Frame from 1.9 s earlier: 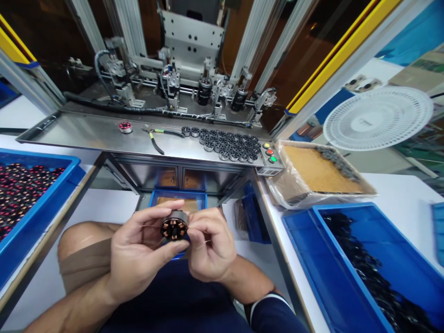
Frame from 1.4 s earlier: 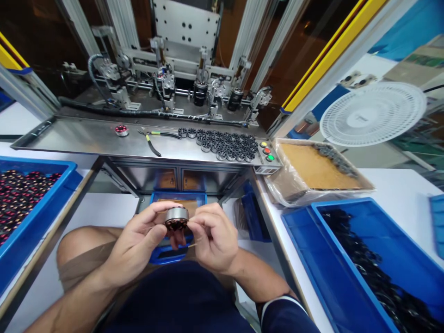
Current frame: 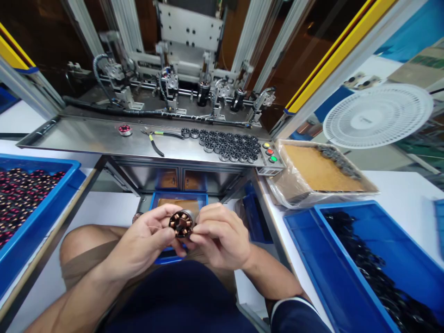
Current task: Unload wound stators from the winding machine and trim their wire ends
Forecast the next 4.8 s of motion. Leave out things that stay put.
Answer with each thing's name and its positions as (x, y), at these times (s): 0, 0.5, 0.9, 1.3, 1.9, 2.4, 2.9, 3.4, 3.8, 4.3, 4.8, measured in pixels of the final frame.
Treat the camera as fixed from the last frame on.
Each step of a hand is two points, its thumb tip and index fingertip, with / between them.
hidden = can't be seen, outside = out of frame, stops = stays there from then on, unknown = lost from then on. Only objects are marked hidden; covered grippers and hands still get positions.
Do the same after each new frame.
copper-wound stator: (181, 225) (181, 226) (179, 221) (180, 232) (180, 231) (183, 228) (174, 210) (177, 221) (181, 221) (176, 219) (176, 224)
left hand: (178, 231)/(188, 218) (177, 236)/(182, 217) (179, 236)/(180, 214) (162, 213)/(189, 221) (176, 209)/(197, 239) (183, 246)/(179, 207) (178, 227)/(172, 201) (176, 234)/(174, 196) (177, 237)/(178, 207) (176, 234)/(177, 204) (171, 238)/(182, 214)
right hand: (195, 239)/(194, 235) (190, 241)/(195, 217) (195, 226)/(192, 224) (196, 225)/(193, 228) (199, 226)/(197, 228) (202, 218)/(200, 223) (189, 227)/(191, 233) (191, 225)/(170, 225) (186, 228)/(190, 211) (194, 230)/(186, 230) (203, 244)/(202, 224)

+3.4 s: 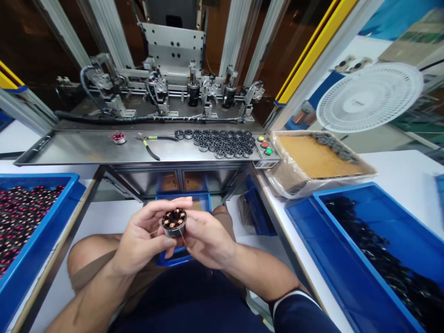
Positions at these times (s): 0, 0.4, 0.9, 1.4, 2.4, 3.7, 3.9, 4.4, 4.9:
copper-wound stator: (174, 222) (178, 222) (174, 220) (174, 225) (111, 239) (102, 233) (103, 231) (125, 228) (133, 230)
green and black wire cutters: (148, 142) (148, 142) (148, 142) (148, 142) (148, 142) (168, 179) (175, 238) (172, 257) (170, 257)
left hand: (174, 235)/(169, 198) (177, 237)/(174, 208) (176, 234)/(174, 206) (171, 239)/(179, 214) (116, 248)/(114, 227) (107, 243)/(105, 218) (111, 239)/(101, 217) (131, 236)/(119, 216) (139, 239)/(130, 218)
right hand: (187, 225)/(168, 227) (184, 228)/(185, 210) (192, 229)/(183, 229) (200, 242)/(199, 222) (152, 193)/(157, 191) (166, 181)/(162, 188) (176, 246)/(171, 239) (176, 280)/(156, 241) (177, 273)/(155, 239)

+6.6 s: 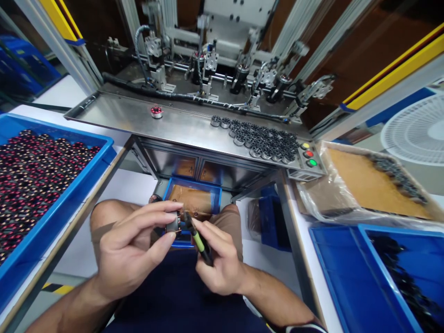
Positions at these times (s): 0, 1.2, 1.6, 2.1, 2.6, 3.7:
copper-wound stator: (172, 224) (170, 222) (168, 220) (151, 215) outside hidden
green and black wire cutters: (198, 241) (203, 260) (200, 254) (198, 210) (173, 116) (174, 121)
left hand: (168, 231)/(173, 220) (159, 232)/(165, 219) (161, 229)/(167, 215) (148, 224)/(134, 201) outside outside
right hand: (201, 256)/(191, 218) (214, 298)/(192, 239) (211, 287)/(189, 235) (210, 224)/(192, 190) (178, 127)/(184, 112) (179, 126)/(182, 118)

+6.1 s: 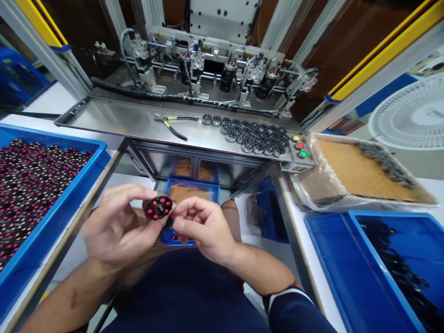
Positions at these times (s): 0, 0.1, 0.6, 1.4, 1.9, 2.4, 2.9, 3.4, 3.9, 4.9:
red-wound stator: hidden (159, 201) (177, 208) (177, 215) (173, 211) (172, 218) (172, 220) (171, 218) (170, 221) (179, 230)
right hand: (170, 227)/(175, 215) (168, 238)/(170, 228) (188, 205)/(194, 213) (183, 224)/(198, 220) (189, 223)/(196, 228) (199, 207)/(200, 216) (199, 208)/(198, 211) (191, 226)/(197, 224) (198, 221)/(193, 217) (184, 259)/(182, 247)

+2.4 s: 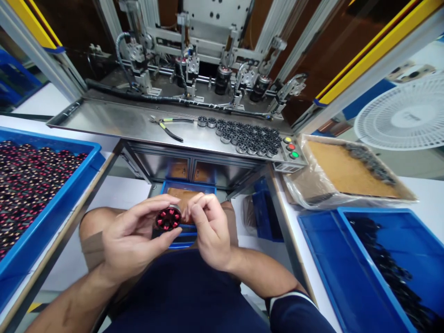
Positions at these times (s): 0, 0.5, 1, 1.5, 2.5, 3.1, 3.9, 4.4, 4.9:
red-wound stator: (168, 218) (170, 220) (169, 218) (166, 220) (176, 230) (172, 221) (179, 207) (183, 217) (182, 216)
left hand: (177, 229)/(170, 204) (178, 228)/(171, 204) (178, 228)/(171, 203) (173, 229)/(170, 204) (182, 242)/(186, 211) (182, 233)/(167, 208) (162, 216)/(181, 200) (162, 229)/(176, 206) (165, 231)/(161, 211)
right hand: (194, 206)/(196, 215) (195, 207)/(194, 210) (187, 224)/(193, 223) (194, 219)/(189, 215) (180, 256)/(178, 244) (194, 233)/(191, 227) (196, 214)/(193, 215) (195, 219)/(194, 221) (198, 213)/(197, 217)

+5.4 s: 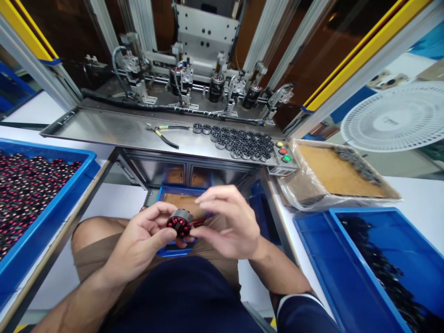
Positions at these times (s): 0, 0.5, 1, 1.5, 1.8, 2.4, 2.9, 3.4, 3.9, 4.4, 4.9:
red-wound stator: (180, 223) (180, 221) (184, 236) (180, 238) (182, 209) (186, 208) (184, 218) (175, 209) (187, 216) (179, 215) (181, 220)
left hand: (175, 229)/(180, 214) (176, 226)/(178, 213) (175, 219)/(196, 240) (162, 216)/(186, 221) (175, 225)/(174, 208) (181, 226)/(182, 205) (188, 236)/(183, 209) (175, 224)/(171, 201) (177, 235)/(168, 190) (180, 228)/(180, 199) (181, 236)/(181, 210)
right hand: (191, 234)/(198, 210) (191, 225)/(189, 222) (193, 230)/(192, 229) (196, 232)/(192, 231) (203, 214)/(199, 218) (205, 210)/(204, 217) (204, 213)/(202, 217) (180, 234)/(186, 234) (179, 236)/(187, 206) (184, 241)/(190, 224) (204, 215)/(207, 224)

